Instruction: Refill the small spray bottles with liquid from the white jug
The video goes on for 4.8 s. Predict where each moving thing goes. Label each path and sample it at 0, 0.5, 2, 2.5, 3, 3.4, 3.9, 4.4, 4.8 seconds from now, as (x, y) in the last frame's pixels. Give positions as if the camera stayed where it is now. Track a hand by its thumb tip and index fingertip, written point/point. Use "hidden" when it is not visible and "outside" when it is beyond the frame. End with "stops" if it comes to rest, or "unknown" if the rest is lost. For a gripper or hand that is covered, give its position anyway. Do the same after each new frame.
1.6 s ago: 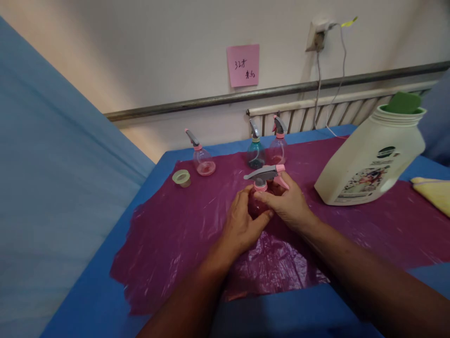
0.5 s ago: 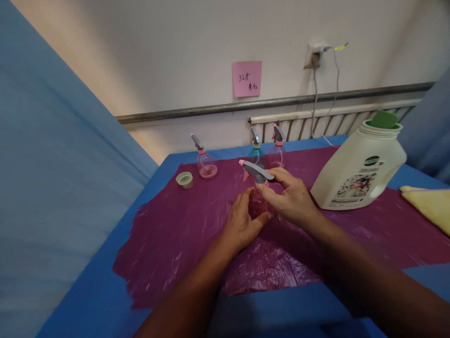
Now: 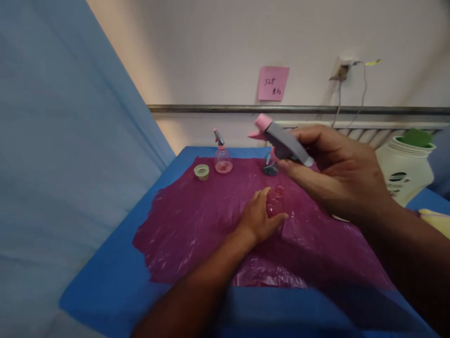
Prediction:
clear pink spray bottle: (277, 202) (279, 199) (274, 200) (273, 199) (270, 196) (267, 193) (266, 192) (267, 192) (271, 193)
pink and grey spray head with tube: (281, 143) (181, 230) (194, 219) stops
white jug with green spout: (401, 176) (401, 176) (401, 176) (401, 176) (401, 176) (401, 176) (382, 178) (378, 179) (370, 177)
left hand: (286, 216)/(273, 190) (275, 211)/(271, 189) (282, 213)/(270, 185) (281, 212)/(269, 184) unknown
right hand: (283, 166)/(275, 153) (193, 221)/(189, 224) unknown

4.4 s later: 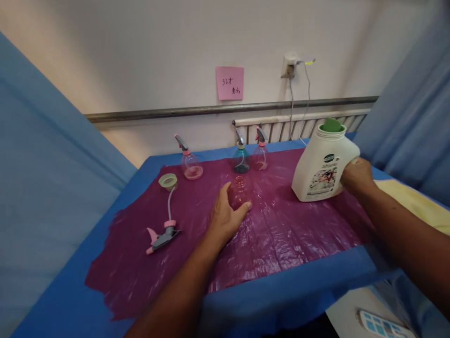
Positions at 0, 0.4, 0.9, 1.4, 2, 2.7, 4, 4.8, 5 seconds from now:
clear pink spray bottle: (239, 193) (242, 193) (244, 194) (245, 195) stops
white jug with green spout: (324, 164) (316, 164) (308, 169) (309, 169) (310, 165) (312, 163) (313, 162) stops
left hand: (248, 204)/(230, 183) (246, 204)/(235, 182) (248, 205)/(236, 183) (249, 206)/(237, 182) (250, 207)/(239, 182) stops
right hand: (333, 159)/(333, 161) (330, 152)/(327, 150) (317, 150)/(321, 150) (316, 148)/(320, 147) (318, 146)/(323, 142) (319, 144)/(324, 141) (319, 140)/(329, 139) stops

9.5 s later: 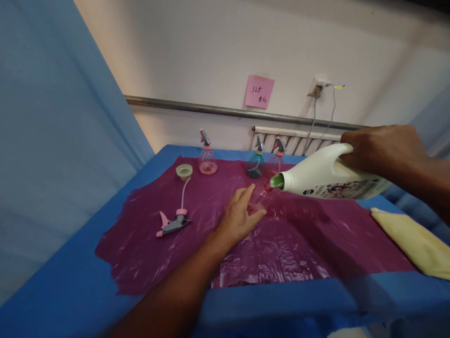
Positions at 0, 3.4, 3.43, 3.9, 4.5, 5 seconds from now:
clear pink spray bottle: (261, 198) (255, 203) (255, 203) (255, 204) (252, 202) (252, 201)
pink and grey spray head with tube: (174, 224) (174, 224) (174, 224) (165, 224) (293, 126) (277, 146)
white jug with green spout: (333, 174) (342, 186) stops
left hand: (262, 212)/(256, 185) (258, 215)/(246, 189) stops
right hand: (342, 154)/(350, 153) (186, 240)/(175, 238) (176, 241)/(166, 237) (163, 223)/(172, 222) (276, 147)/(275, 136) (267, 165)/(264, 163)

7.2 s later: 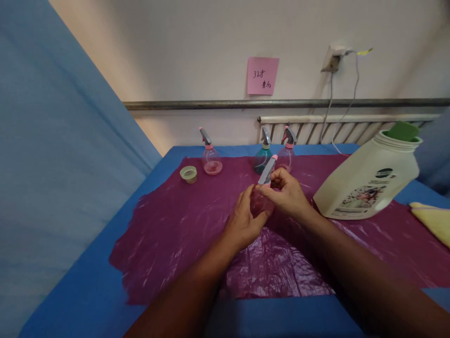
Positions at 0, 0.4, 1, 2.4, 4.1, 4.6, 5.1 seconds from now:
right hand: (258, 187)/(269, 183) (259, 187)/(264, 178) (265, 180)/(263, 176) (255, 188)/(270, 182) (264, 186)/(262, 183) (264, 188)/(269, 180) (259, 189)/(268, 183)

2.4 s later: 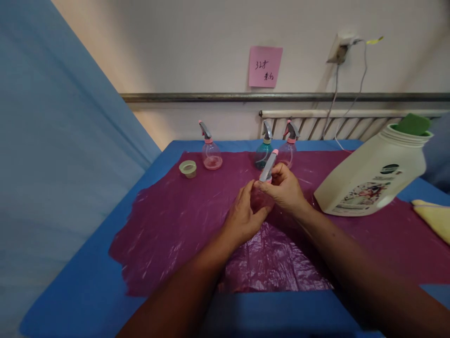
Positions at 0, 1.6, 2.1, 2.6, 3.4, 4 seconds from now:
clear pink spray bottle: hidden (263, 196) (262, 197) (264, 199) (240, 160) (236, 156)
pink and grey spray head with tube: (268, 167) (267, 167) (268, 167) (270, 169) (240, 133) (234, 131)
right hand: (254, 184)/(270, 177) (264, 181)/(262, 178) (263, 183)/(269, 175) (259, 185)/(268, 179) (237, 143)/(241, 145) (242, 146)/(242, 135)

